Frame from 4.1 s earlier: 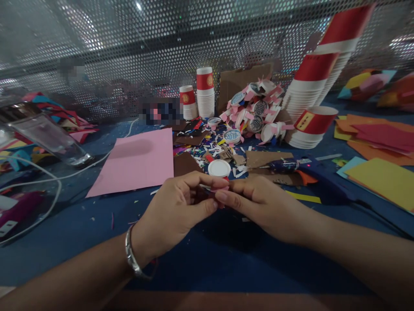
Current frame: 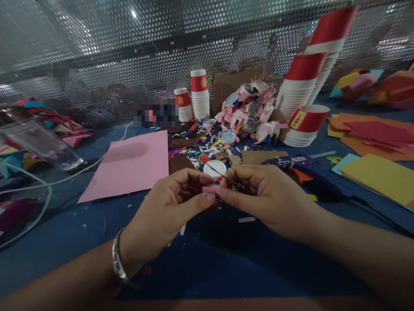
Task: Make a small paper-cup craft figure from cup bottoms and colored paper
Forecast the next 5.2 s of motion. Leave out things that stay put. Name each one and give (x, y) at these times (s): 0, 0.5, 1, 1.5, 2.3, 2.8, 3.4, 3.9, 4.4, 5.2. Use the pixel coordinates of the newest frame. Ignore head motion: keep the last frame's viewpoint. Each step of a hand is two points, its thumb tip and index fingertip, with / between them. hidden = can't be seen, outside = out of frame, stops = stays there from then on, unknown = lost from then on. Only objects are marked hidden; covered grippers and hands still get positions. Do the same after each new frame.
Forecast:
small metal thread snips: (230, 181) (222, 180) (218, 184) (220, 191) (222, 191) (222, 189) (222, 189) (226, 188) (224, 191) (226, 192)
small pink paper piece: (210, 190) (202, 181) (205, 184) (209, 185) (208, 186) (206, 185) (208, 191) (208, 191) (207, 188) (207, 198)
left hand: (220, 194)/(216, 184) (208, 179)/(209, 182) (215, 186)/(215, 192) (219, 193)/(217, 196) (219, 191)/(219, 197) (216, 185)/(215, 191) (223, 192)/(220, 194) (217, 189)/(214, 194) (214, 187)/(214, 197) (210, 182)/(210, 195)
right hand: (213, 194)/(224, 200) (212, 189)/(217, 198) (211, 193)/(222, 202) (211, 196)/(226, 210) (211, 196)/(226, 211) (212, 194)/(227, 208) (210, 195)/(229, 203) (211, 189)/(229, 200) (214, 194)/(224, 203) (210, 200)/(218, 206)

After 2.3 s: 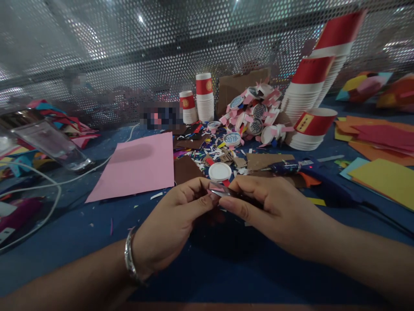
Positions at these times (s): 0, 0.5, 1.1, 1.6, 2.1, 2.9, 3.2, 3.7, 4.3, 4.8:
small pink paper piece: (215, 188) (213, 187) (215, 193) (214, 193) (214, 190) (214, 200) (212, 198) (212, 194) (213, 195) (211, 186)
left hand: (226, 193)/(226, 199) (223, 187)/(222, 194) (230, 194)/(227, 196) (224, 191)/(220, 196) (220, 189)/(221, 199) (217, 184)/(217, 197) (226, 201)/(217, 202) (221, 194)/(217, 200) (221, 195)/(210, 194) (220, 185)/(208, 184)
right hand: (219, 198)/(233, 214) (219, 196)/(234, 211) (218, 197)/(236, 205) (218, 191)/(235, 203) (221, 196)/(230, 205) (217, 202)/(224, 208) (218, 200)/(223, 207) (219, 198)/(227, 209) (218, 200)/(220, 203) (219, 190)/(226, 199)

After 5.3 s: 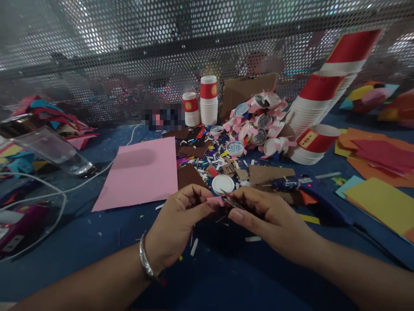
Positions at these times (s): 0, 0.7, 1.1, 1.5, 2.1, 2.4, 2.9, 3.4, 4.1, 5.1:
small metal thread snips: (235, 204) (228, 207) (228, 207) (230, 210) (229, 211) (229, 209) (230, 210) (232, 205) (234, 197) (245, 203)
small pink paper piece: (215, 201) (220, 207) (219, 208) (220, 210) (220, 212) (219, 211) (224, 210) (223, 210) (223, 208) (228, 217)
left hand: (223, 202)/(214, 200) (228, 208)/(219, 207) (230, 210)/(221, 208) (229, 213)/(220, 212) (229, 216)/(220, 213) (228, 215)/(218, 212) (229, 217)/(220, 214) (229, 211)/(219, 210) (228, 207)/(215, 208) (236, 222)/(228, 217)
right hand: (227, 210)/(231, 214) (228, 213)/(241, 228) (227, 211)/(245, 227) (227, 215)/(244, 231) (228, 218)/(248, 234) (227, 215)/(246, 230) (229, 218)/(247, 233) (230, 207)/(249, 225) (230, 203)/(247, 218) (230, 220)/(239, 218)

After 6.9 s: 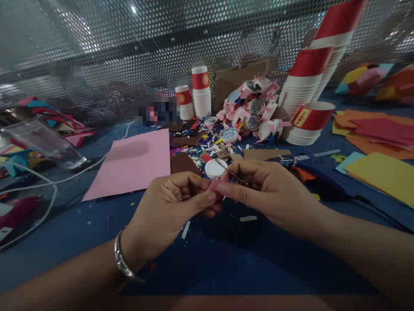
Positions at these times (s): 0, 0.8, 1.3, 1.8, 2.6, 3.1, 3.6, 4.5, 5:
small metal thread snips: (235, 176) (239, 173) (244, 161) (237, 167) (233, 175) (234, 175) (224, 175) (218, 181) (218, 187)
small pink paper piece: (215, 186) (214, 183) (223, 178) (220, 186) (215, 189) (216, 187) (203, 175) (209, 184) (209, 186)
small pink paper piece: hidden hidden (211, 185) (217, 218) (211, 218) stops
left hand: (221, 192)/(218, 192) (215, 184)/(213, 185) (213, 189)/(213, 190) (217, 216)/(211, 221) (219, 185)/(222, 186) (221, 190)/(218, 191) (208, 176)/(208, 178) (220, 188)/(217, 193) (223, 190)/(220, 196)
right hand: (216, 191)/(220, 191) (216, 183)/(225, 190) (223, 179)/(232, 183) (221, 184)/(231, 189) (218, 187)/(223, 194) (217, 190)/(222, 194) (215, 185)/(221, 193) (211, 194)/(229, 206) (213, 192)/(225, 211)

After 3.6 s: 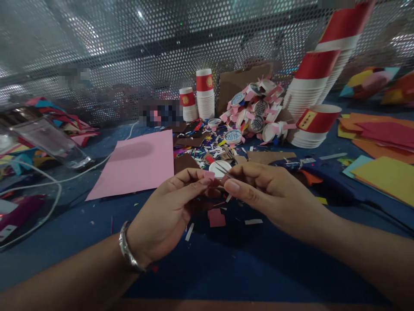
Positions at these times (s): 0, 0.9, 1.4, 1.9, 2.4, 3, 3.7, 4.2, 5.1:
small metal thread snips: (230, 176) (224, 183) (224, 188) (223, 182) (223, 192) (223, 194) (225, 195) (231, 172) (234, 178)
small pink paper piece: (208, 176) (215, 185) (215, 187) (210, 181) (210, 189) (210, 194) (214, 195) (216, 209) hidden
left hand: (213, 177)/(214, 179) (225, 190)/(223, 194) (228, 191)/(225, 198) (213, 182)/(212, 184) (212, 197)/(216, 194) (215, 200)/(214, 194) (218, 200)/(214, 198) (217, 206)/(215, 207) (223, 220)/(216, 215)
right hand: (221, 186)/(226, 194) (217, 195)/(234, 208) (219, 192)/(231, 213) (218, 191)/(233, 205) (217, 201)/(235, 216) (217, 201)/(237, 217) (218, 200)/(238, 219) (224, 179)/(241, 195) (224, 185)/(243, 197)

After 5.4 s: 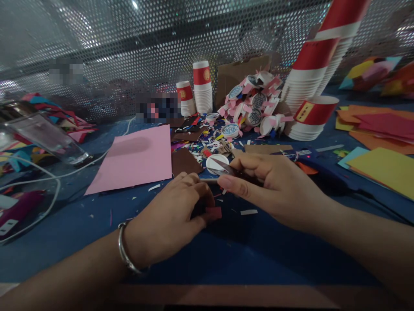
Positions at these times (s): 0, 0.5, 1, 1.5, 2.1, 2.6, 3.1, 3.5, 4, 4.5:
small metal thread snips: (229, 169) (229, 169) (228, 174) (223, 171) (220, 177) (219, 181) (230, 165) (228, 167) (229, 172) (218, 171)
small pink paper piece: (214, 213) (217, 192) (216, 182) (206, 174) (209, 178) (206, 180) (210, 180) (215, 186) (213, 185) (204, 175)
left hand: (218, 213)/(212, 210) (222, 198)/(212, 196) (220, 184)/(215, 185) (211, 171)/(206, 174) (217, 180)/(208, 177) (218, 182)/(210, 180) (218, 180)/(211, 175) (219, 189)/(218, 192) (224, 187)/(217, 178) (211, 173)/(204, 174)
right hand: (216, 180)/(237, 191) (216, 181)/(234, 191) (215, 190)/(226, 194) (215, 182)/(227, 194) (214, 182)/(231, 199) (214, 186)/(240, 203) (222, 166)/(236, 186) (215, 183)/(225, 188) (213, 189)/(227, 195) (216, 174)/(225, 195)

